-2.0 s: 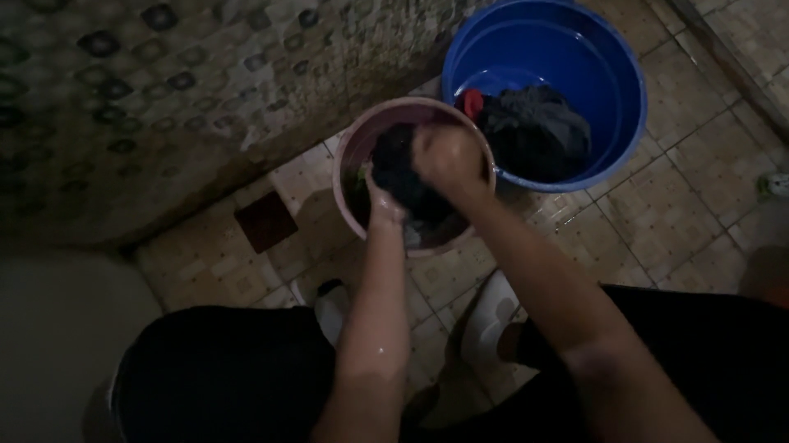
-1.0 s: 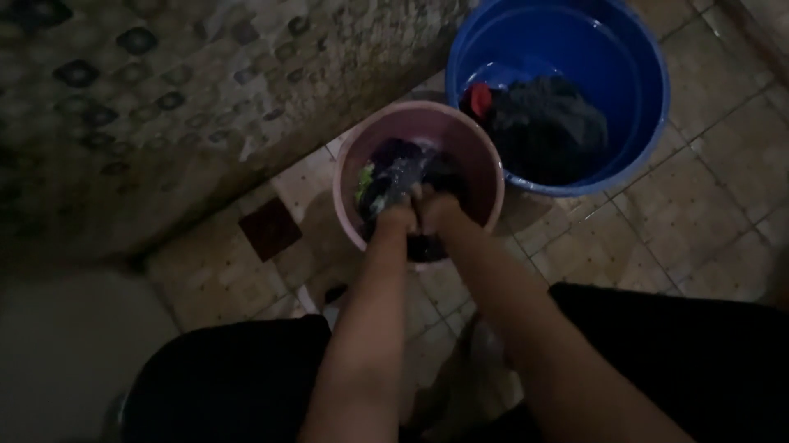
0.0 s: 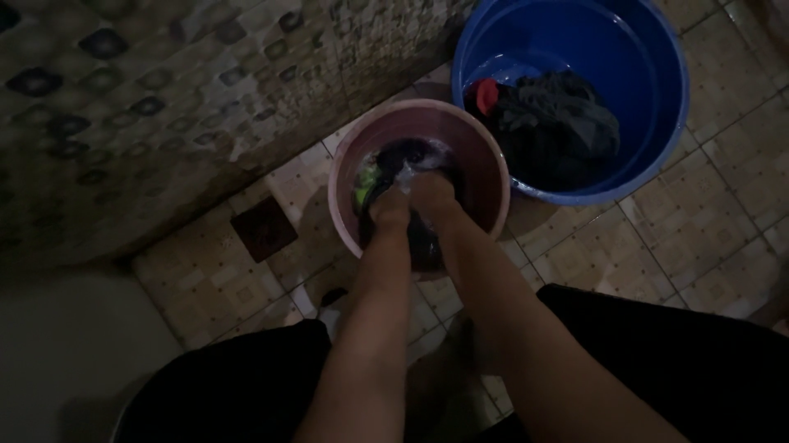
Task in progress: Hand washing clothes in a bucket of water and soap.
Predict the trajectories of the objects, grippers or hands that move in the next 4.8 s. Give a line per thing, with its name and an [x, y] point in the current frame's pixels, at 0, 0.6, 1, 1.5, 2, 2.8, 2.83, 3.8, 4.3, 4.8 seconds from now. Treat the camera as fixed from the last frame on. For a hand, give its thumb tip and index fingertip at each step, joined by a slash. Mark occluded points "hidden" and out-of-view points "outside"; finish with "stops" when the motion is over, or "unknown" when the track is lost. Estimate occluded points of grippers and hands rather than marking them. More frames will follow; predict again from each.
wet black garment: [418, 225] [417, 218] [431, 212] [431, 171] [439, 140] [386, 188] [389, 185] [406, 191] [425, 201] [423, 154]
left hand: [403, 198]/[400, 201] [403, 192]/[402, 192] [413, 208]/[404, 192] [422, 124]/[399, 104] [359, 107]/[373, 106] [383, 175]/[399, 149] [378, 179]/[392, 149] [381, 158]/[412, 153] [385, 157]/[404, 145] [367, 152]/[402, 154]
right hand: [418, 194]/[422, 192] [419, 202]/[420, 195] [436, 207]/[445, 196] [451, 121]/[476, 77] [473, 91]/[487, 66] [366, 223]/[391, 190] [367, 230]/[388, 195] [361, 240]/[370, 226] [402, 154]/[421, 136] [431, 75]/[445, 69]

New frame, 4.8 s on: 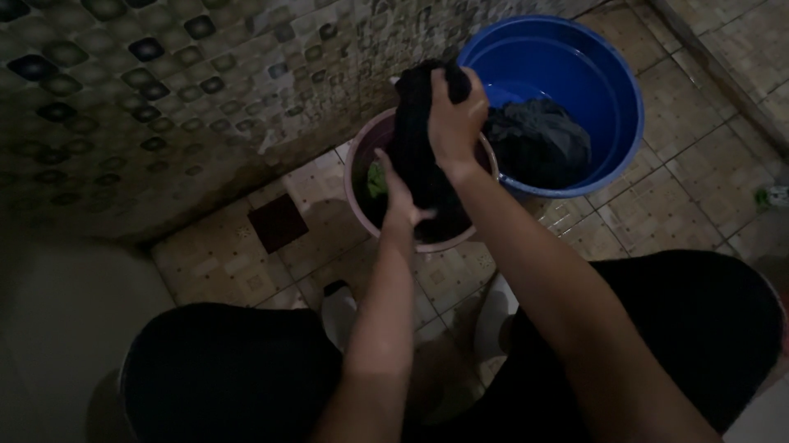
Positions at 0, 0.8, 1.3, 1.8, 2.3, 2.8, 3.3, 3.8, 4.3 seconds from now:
wet black garment: [422, 148] [439, 165] [398, 176] [430, 187] [412, 156] [409, 115] [405, 73] [440, 49] [454, 69]
left hand: [374, 148]/[402, 155] [397, 148]/[416, 147] [372, 141]/[406, 127] [397, 166]/[410, 163] [352, 77]/[354, 123] outside unknown
right hand: [430, 75]/[440, 73] [476, 110]/[483, 112] [371, 179]/[392, 166] [427, 126]/[445, 130] [463, 120]/[468, 101] [441, 144]/[450, 99] [480, 29]/[496, 1] [603, 6]/outside [572, 14]/outside

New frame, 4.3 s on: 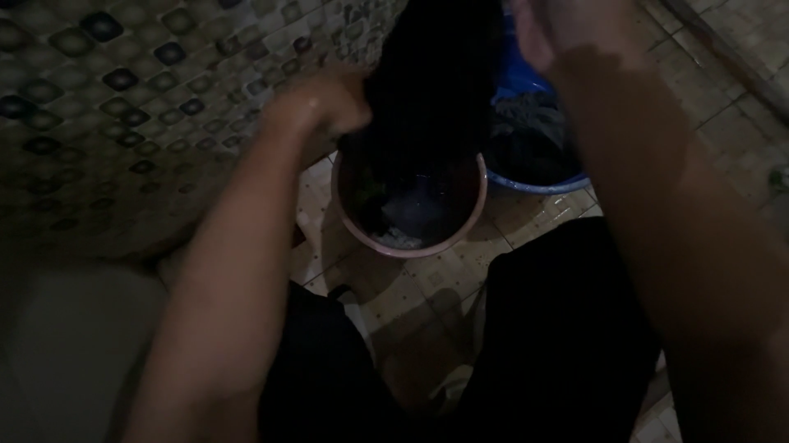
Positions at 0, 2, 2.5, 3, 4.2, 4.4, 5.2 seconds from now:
wet black garment: [434, 80] [394, 60] [400, 105] [397, 128] [405, 134] [412, 151] [426, 162]
left hand: [358, 108]/[363, 109] outside outside unknown
right hand: [537, 23]/outside outside [422, 92]/[419, 2] [402, 99]/[397, 78] [441, 111]/[439, 97] [432, 138]/[425, 121] [426, 209]/[426, 205]

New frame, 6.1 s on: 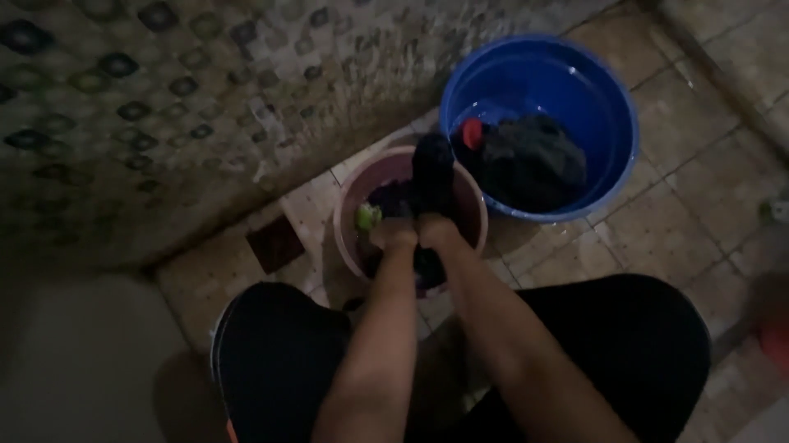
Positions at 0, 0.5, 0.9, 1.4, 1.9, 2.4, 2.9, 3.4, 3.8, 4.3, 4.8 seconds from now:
wet black garment: [429, 203] [416, 188] [420, 209] [421, 210] [405, 238] [413, 237] [415, 247] [402, 272] [403, 231] [405, 228] [407, 240]
left hand: [404, 239]/[398, 243] [349, 181]/[348, 173] [382, 208]/[420, 203] [377, 214]/[402, 197] [364, 219]/[391, 204] [391, 231]/[405, 217] [395, 217]/[420, 214] [376, 221]/[395, 201] [369, 218]/[391, 202] [367, 214]/[387, 205] [389, 224]/[395, 235]
right hand: [428, 248]/[430, 241] [440, 154]/[440, 154] [443, 164]/[452, 164] [394, 212]/[408, 217] [391, 217]/[407, 208] [381, 265]/[405, 257] [388, 240]/[419, 225] [377, 233]/[389, 239] [416, 178]/[427, 182] [384, 236]/[413, 222] [405, 234]/[419, 228]

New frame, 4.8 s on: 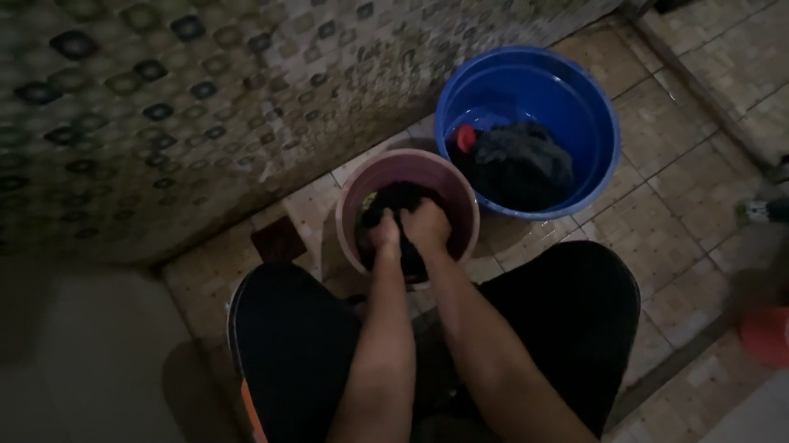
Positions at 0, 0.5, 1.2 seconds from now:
wet black garment: [404, 221] [410, 235] [413, 250]
left hand: [387, 207]/[393, 219] [396, 228]/[392, 234] [389, 217]/[390, 224]
right hand: [403, 213]/[416, 208] [420, 241]/[414, 211] [414, 225]/[415, 218]

